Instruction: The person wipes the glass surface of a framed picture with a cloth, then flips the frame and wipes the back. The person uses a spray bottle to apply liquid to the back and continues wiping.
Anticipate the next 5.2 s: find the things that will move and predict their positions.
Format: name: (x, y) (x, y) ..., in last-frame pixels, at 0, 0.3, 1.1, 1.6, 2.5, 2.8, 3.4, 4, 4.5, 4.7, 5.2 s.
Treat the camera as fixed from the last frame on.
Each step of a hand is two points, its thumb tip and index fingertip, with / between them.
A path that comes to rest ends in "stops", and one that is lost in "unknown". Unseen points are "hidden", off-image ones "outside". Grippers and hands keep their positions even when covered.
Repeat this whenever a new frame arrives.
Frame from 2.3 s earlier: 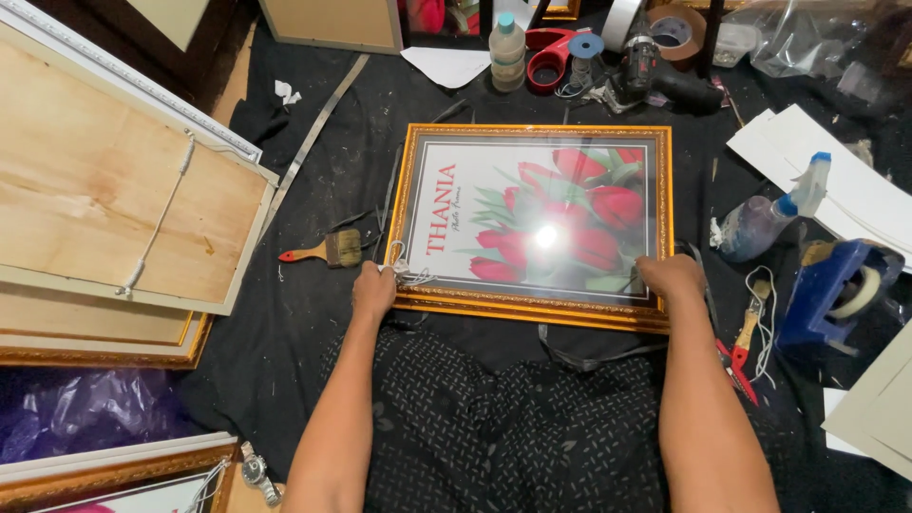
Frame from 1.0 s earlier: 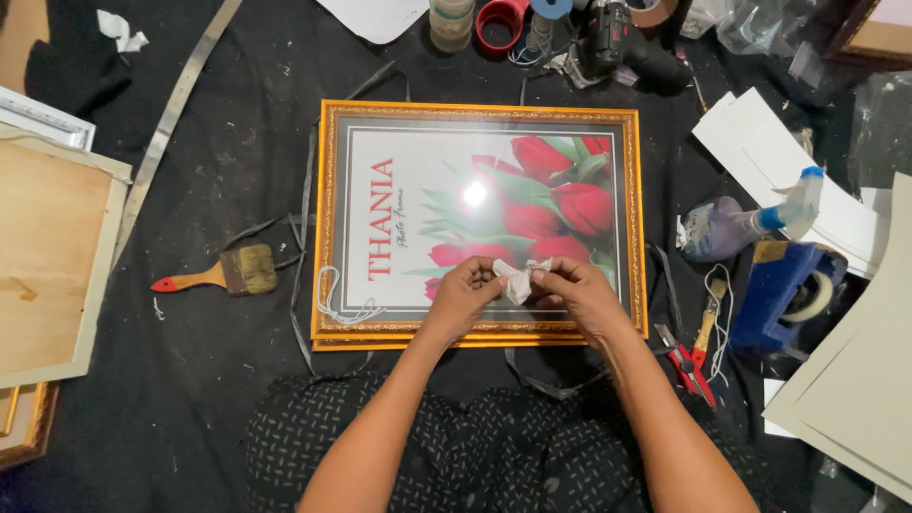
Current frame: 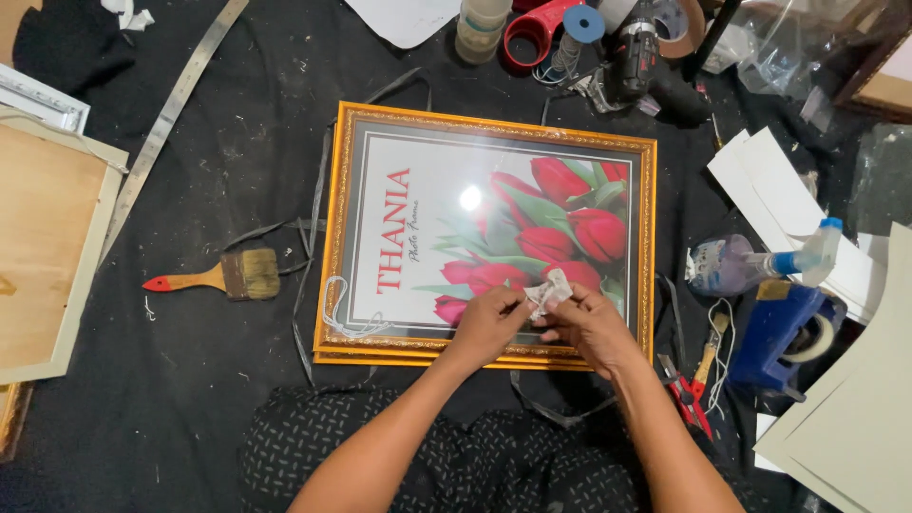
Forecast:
small white wiping cloth: (549, 294) (642, 259) (648, 174) (605, 131) (348, 162) (435, 228) (595, 347) (649, 243) (649, 133) (620, 127) (363, 105)
left hand: (531, 303)/(530, 301) (555, 351)/(545, 298) (370, 232)/(342, 203) (345, 255)/(345, 251) (326, 243)/(330, 231) (323, 222)/(313, 207) (390, 244)/(352, 213) (370, 228)/(334, 204) (348, 217)/(318, 198) (344, 215)/(322, 199) (324, 226)/(312, 197)
right hand: (544, 303)/(543, 291) (648, 270)/(647, 266) (609, 198)/(642, 182) (563, 132)/(606, 143) (335, 197)/(353, 168) (335, 356)/(321, 324) (593, 382)/(591, 353) (614, 256)/(647, 240) (613, 141)/(645, 134) (584, 134)/(614, 134) (326, 126)/(371, 104)

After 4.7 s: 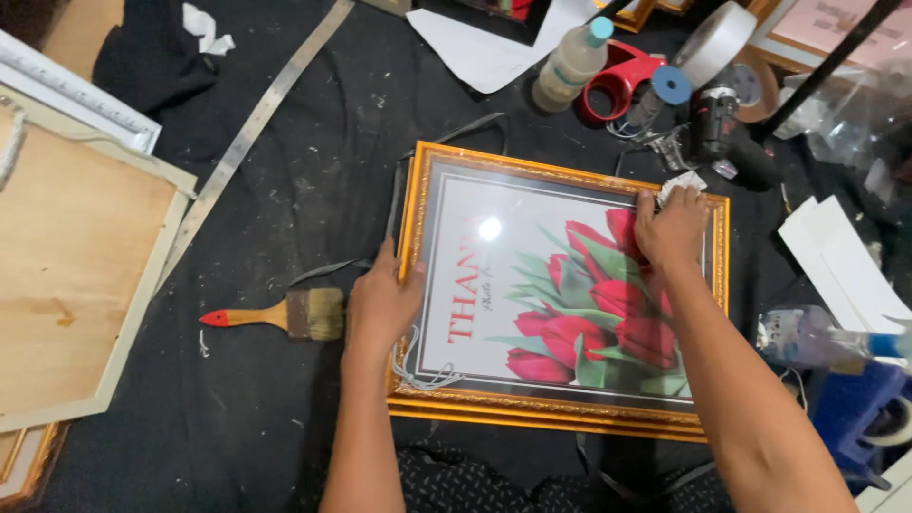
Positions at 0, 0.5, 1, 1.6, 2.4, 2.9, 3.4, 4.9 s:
small white wiping cloth: (683, 185) (432, 149) (419, 242) (670, 387) (440, 324) (678, 340) (444, 291) (495, 211)
left hand: (420, 267)/(389, 245) (398, 277)/(380, 242) (374, 245)/(338, 218) (454, 275)/(409, 239) (436, 269)/(400, 240) (444, 273)/(410, 243) (434, 268)/(405, 244) (429, 266)/(402, 242)
right hand: (647, 190)/(673, 191) (394, 168)/(437, 147) (396, 312)/(407, 260) (634, 411)/(659, 385) (416, 385)/(436, 333) (632, 348)/(670, 337) (409, 333)/(426, 291) (453, 257)/(484, 221)

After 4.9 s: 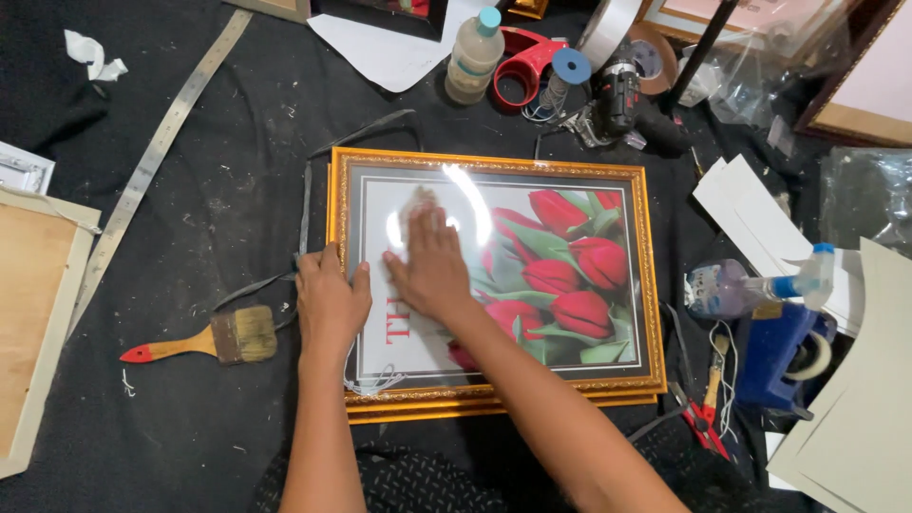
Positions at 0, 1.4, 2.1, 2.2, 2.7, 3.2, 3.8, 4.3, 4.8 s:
small white wiping cloth: (423, 204) (642, 288) (551, 386) (565, 375) (524, 405) (486, 385) (569, 381) (461, 370) (384, 377)
left hand: (360, 266)/(332, 245) (394, 279)/(335, 249) (483, 437)/(466, 379) (479, 435)/(457, 380) (543, 443)/(515, 387) (472, 387)/(468, 365) (592, 426)/(561, 372) (501, 399)/(445, 356) (437, 384)/(363, 374)
right hand: (386, 255)/(415, 215) (628, 320)/(636, 293) (543, 432)/(548, 376) (553, 418)/(565, 367) (550, 406)/(528, 378) (552, 365)/(546, 346) (597, 348)/(593, 333) (622, 342)/(626, 327) (634, 369)/(655, 346)

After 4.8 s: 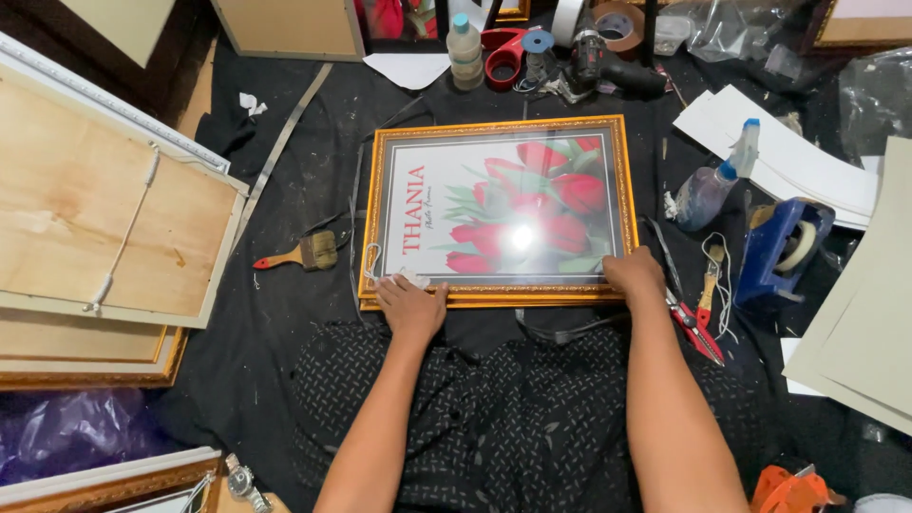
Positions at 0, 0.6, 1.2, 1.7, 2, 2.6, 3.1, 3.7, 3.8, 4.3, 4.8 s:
small white wiping cloth: (409, 279) (602, 290) (443, 256) (579, 259) (403, 238) (615, 232) (394, 202) (616, 182) (620, 159) (619, 162) hidden
left hand: (447, 285)/(396, 280) (609, 315)/(589, 280) (487, 278)/(441, 254) (597, 288)/(568, 248) (452, 250)/(408, 236) (613, 264)/(611, 227) (433, 210)/(396, 201) (636, 202)/(607, 176) (639, 180)/(613, 155) (638, 181)/(616, 157) (645, 335)/(640, 308)
right hand: (608, 262)/(642, 253) (606, 243)/(635, 253) (591, 236)/(611, 237) (602, 226)/(621, 234) (596, 235)/(613, 239) (608, 209)/(622, 227) (589, 215)/(605, 231) (613, 206)/(619, 229) (615, 203)/(621, 225) (650, 187)/(645, 216) (681, 203)/(655, 215)

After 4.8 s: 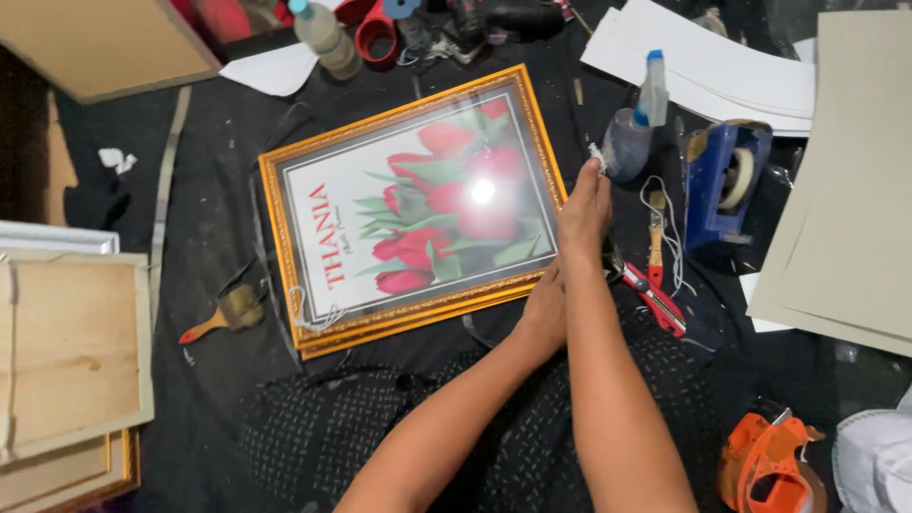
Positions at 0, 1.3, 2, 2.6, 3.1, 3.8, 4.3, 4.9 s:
small white wiping cloth: hidden (309, 317) (311, 306) (295, 241) (279, 162) (471, 87) (543, 148) (512, 284)
left hand: (599, 306)/(590, 274) (328, 298)/(296, 323) (323, 295)/(300, 311) (321, 237)/(287, 242) (300, 148)/(269, 161) (522, 105)/(482, 86) (574, 185)/(555, 160) (532, 324)/(517, 287)
right hand: (598, 162)/(579, 175) (539, 227)/(576, 214) (557, 211)/(606, 212) (523, 224)/(573, 217) (524, 213)/(579, 214) (519, 223)/(575, 215) (578, 204)/(595, 184) (564, 213)/(573, 202)

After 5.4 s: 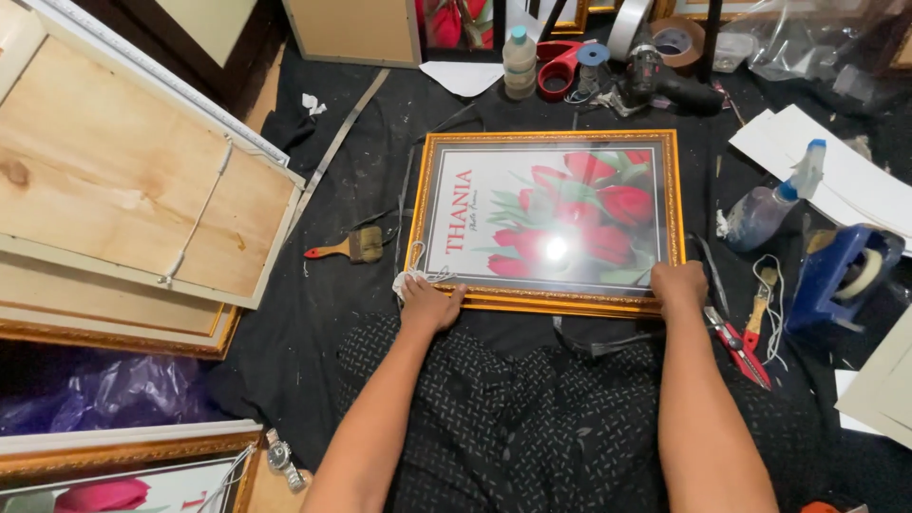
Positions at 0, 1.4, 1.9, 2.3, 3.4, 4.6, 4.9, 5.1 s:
small white wiping cloth: (408, 282) (661, 264) (515, 255) (466, 250) (471, 253) (452, 230) (622, 222) (662, 228)
left hand: (467, 285)/(418, 281) (426, 313)/(414, 244) (438, 310)/(415, 242) (435, 309)/(418, 243) (434, 311)/(417, 242) (440, 188)/(425, 187) stops
right hand: (663, 271)/(682, 270) (607, 269)/(636, 253) (482, 277)/(510, 260) (447, 286)/(463, 261) (448, 284)/(464, 258) (423, 262)/(442, 236) (588, 240)/(626, 223) (617, 237)/(663, 228)

